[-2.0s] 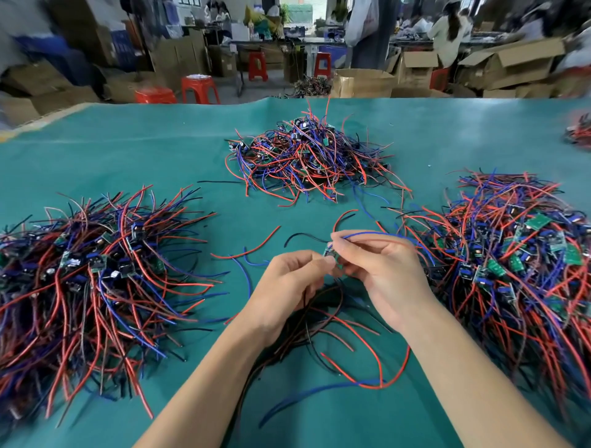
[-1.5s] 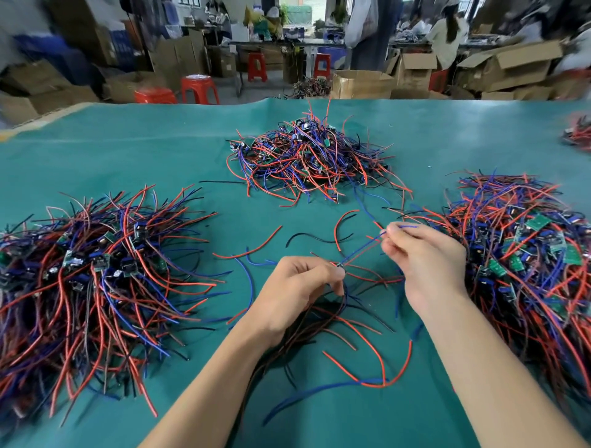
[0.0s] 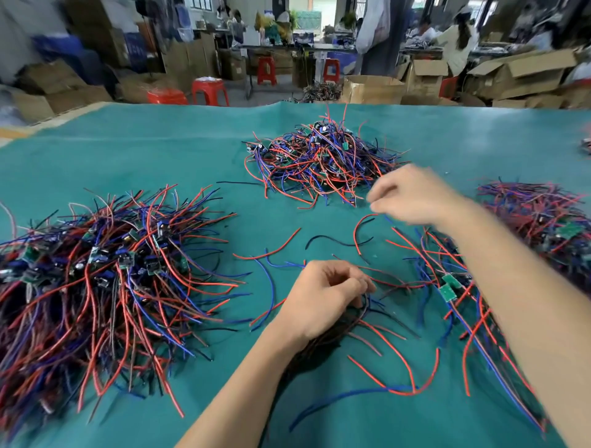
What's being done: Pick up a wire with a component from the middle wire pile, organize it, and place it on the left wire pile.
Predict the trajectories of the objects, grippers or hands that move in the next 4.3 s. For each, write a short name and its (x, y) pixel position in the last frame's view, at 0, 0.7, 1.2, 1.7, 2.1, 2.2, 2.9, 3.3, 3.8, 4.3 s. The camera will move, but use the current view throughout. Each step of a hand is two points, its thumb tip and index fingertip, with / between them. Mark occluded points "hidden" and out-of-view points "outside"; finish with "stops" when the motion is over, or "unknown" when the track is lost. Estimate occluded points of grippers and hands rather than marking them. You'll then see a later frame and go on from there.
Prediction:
small circuit board with red, blue and black wires: hidden (349, 242) (331, 248) (358, 260) (361, 269) (364, 272) (347, 252) (362, 245) hidden hidden
left hand: (358, 283)/(369, 291) (338, 248)/(353, 259) (327, 248)/(338, 251) (358, 259)/(362, 278) (354, 262)/(364, 278) (357, 263)/(369, 281) (342, 259)/(359, 263) (350, 260)/(365, 278) (360, 275)/(370, 296) (358, 278)/(371, 289)
right hand: (372, 208)/(365, 206) (352, 254)/(355, 236) (347, 280)/(336, 247) (358, 253)/(348, 260) (364, 244)/(371, 257) (380, 236)/(386, 251) (342, 255)/(341, 265) (353, 253)/(358, 253) unknown

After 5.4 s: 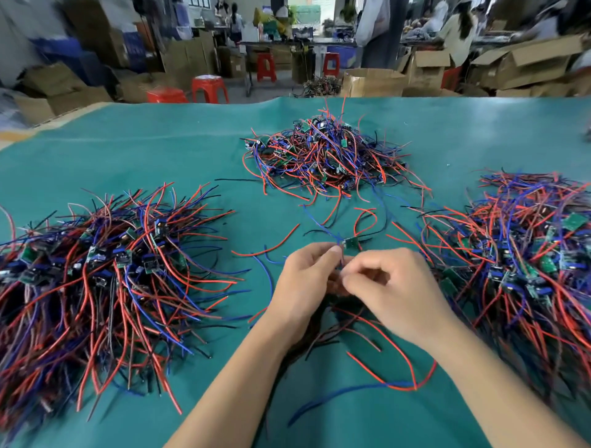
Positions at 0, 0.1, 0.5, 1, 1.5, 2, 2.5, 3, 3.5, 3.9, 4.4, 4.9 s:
small circuit board with red, blue and black wires: (349, 244) (349, 245) (355, 251) (396, 237) (358, 254) (363, 261) (373, 275) (353, 250) (390, 237) (452, 220) (246, 144) (152, 234)
left hand: (337, 248)/(350, 256) (339, 251)/(346, 255) (348, 268)/(351, 257) (348, 264)/(352, 250) (357, 257)/(362, 267) (369, 272)/(361, 281) (379, 284)/(368, 295) (352, 266)/(359, 264) (367, 272)/(374, 286) (381, 286)/(388, 298) (365, 293)/(374, 301) (368, 284)/(373, 286)
right hand: (345, 281)/(344, 294) (343, 291)/(341, 304) (362, 247)/(373, 243) (402, 243)/(408, 224) (365, 254)/(382, 241) (371, 246)/(374, 251) (442, 225)/(443, 220) (424, 219)/(413, 221) (378, 234)/(381, 243) (452, 203)/(465, 218) (222, 121)/(234, 161) (316, 194)/(311, 175)

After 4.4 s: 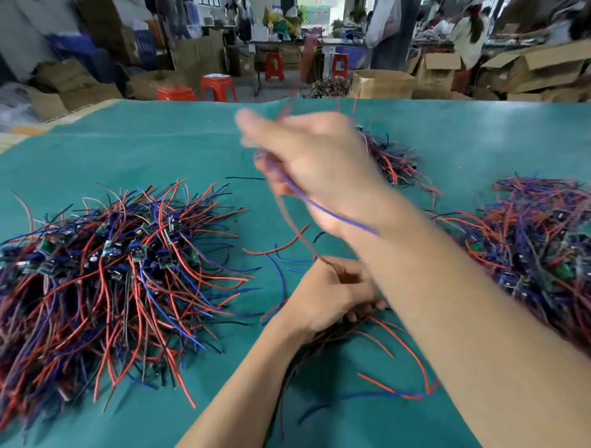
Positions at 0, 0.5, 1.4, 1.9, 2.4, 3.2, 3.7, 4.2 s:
small circuit board with red, blue and black wires: (263, 143) (166, 229) stops
small circuit board with red, blue and black wires: hidden hidden (386, 213) (376, 257) (361, 253) (380, 249) (510, 207) hidden
left hand: (377, 295)/(387, 303) (380, 286)/(385, 288) (364, 269)/(372, 262) (370, 257)/(374, 280) (366, 260)/(372, 277) (368, 260)/(377, 276) (378, 279)/(384, 298) (372, 274)/(377, 287)
right hand: (243, 119)/(252, 160) (327, 194)/(322, 176) (376, 215)/(370, 205) (363, 273)/(365, 246) (367, 262)/(363, 249) (373, 255)/(371, 244) (504, 200)/(505, 192) (464, 167)/(452, 155)

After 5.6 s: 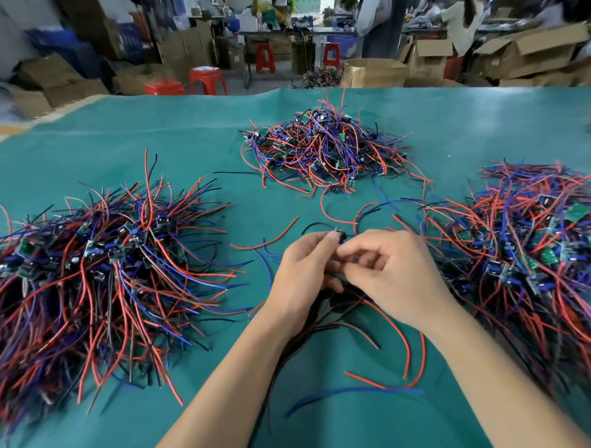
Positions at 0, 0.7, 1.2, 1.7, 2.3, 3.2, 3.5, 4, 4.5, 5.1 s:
small circuit board with red, blue and black wires: (340, 237) (345, 239) (327, 232) (353, 245) (388, 225) hidden hidden hidden hidden hidden
small circuit board with red, blue and black wires: hidden hidden hidden hidden hidden hidden (336, 187) (362, 191) (358, 249) (346, 252)
left hand: (337, 236)/(346, 245) (345, 246)/(351, 257) (325, 228)/(340, 247) (346, 248)/(354, 261) (360, 259)/(371, 276) (360, 264)/(372, 270) (355, 266)/(368, 269) (345, 261)/(355, 251) (350, 245)/(362, 241) (339, 247)/(348, 246)
right hand: (348, 273)/(335, 267) (352, 241)/(348, 241) (351, 277)/(325, 255) (344, 249)/(345, 244) (383, 221)/(383, 225) (476, 166)/(469, 143) (333, 201)/(322, 175) (348, 201)/(350, 188) (356, 231)/(351, 238) (381, 212)/(362, 223)

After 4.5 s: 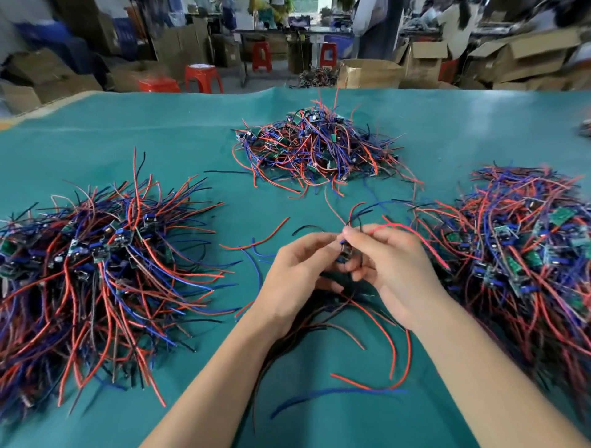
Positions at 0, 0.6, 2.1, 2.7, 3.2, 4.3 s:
small circuit board with red, blue and black wires: (345, 250) (334, 253) (343, 228) (354, 249) (341, 241) (346, 252)
left hand: (338, 246)/(350, 242) (328, 248)/(336, 247) (317, 221)/(346, 239) (328, 256)/(339, 254) (332, 231)/(344, 253) (349, 262)/(344, 253)
right hand: (344, 232)/(339, 239) (369, 214)/(350, 224) (362, 225)/(350, 230) (345, 259)/(342, 233) (346, 253)/(332, 224) (345, 243)/(348, 244)

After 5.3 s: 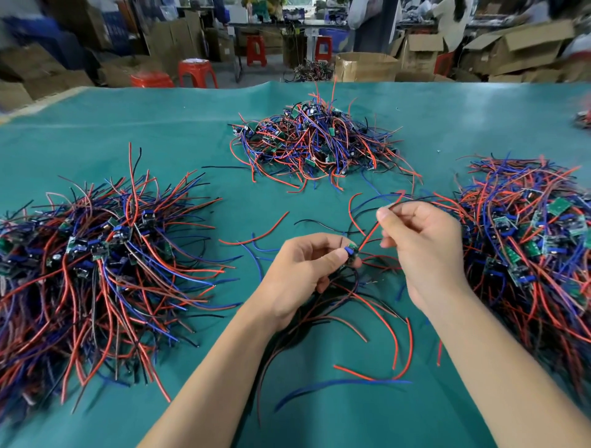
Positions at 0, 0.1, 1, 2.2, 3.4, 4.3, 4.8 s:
small circuit board with red, blue and black wires: (351, 250) (354, 252) (347, 237) (338, 244) (338, 239) hidden hidden
left hand: (345, 251)/(353, 252) (347, 254)/(356, 254) (342, 249)/(341, 235) (331, 254)/(341, 241) (340, 258)/(340, 246) (332, 266)/(343, 253) (330, 265)/(344, 252)
right hand: (381, 210)/(385, 216) (398, 201)/(403, 209) (352, 222)/(356, 223) (343, 238)/(343, 248) (332, 246)/(334, 230) (372, 180)/(367, 176) (310, 164)/(312, 153)

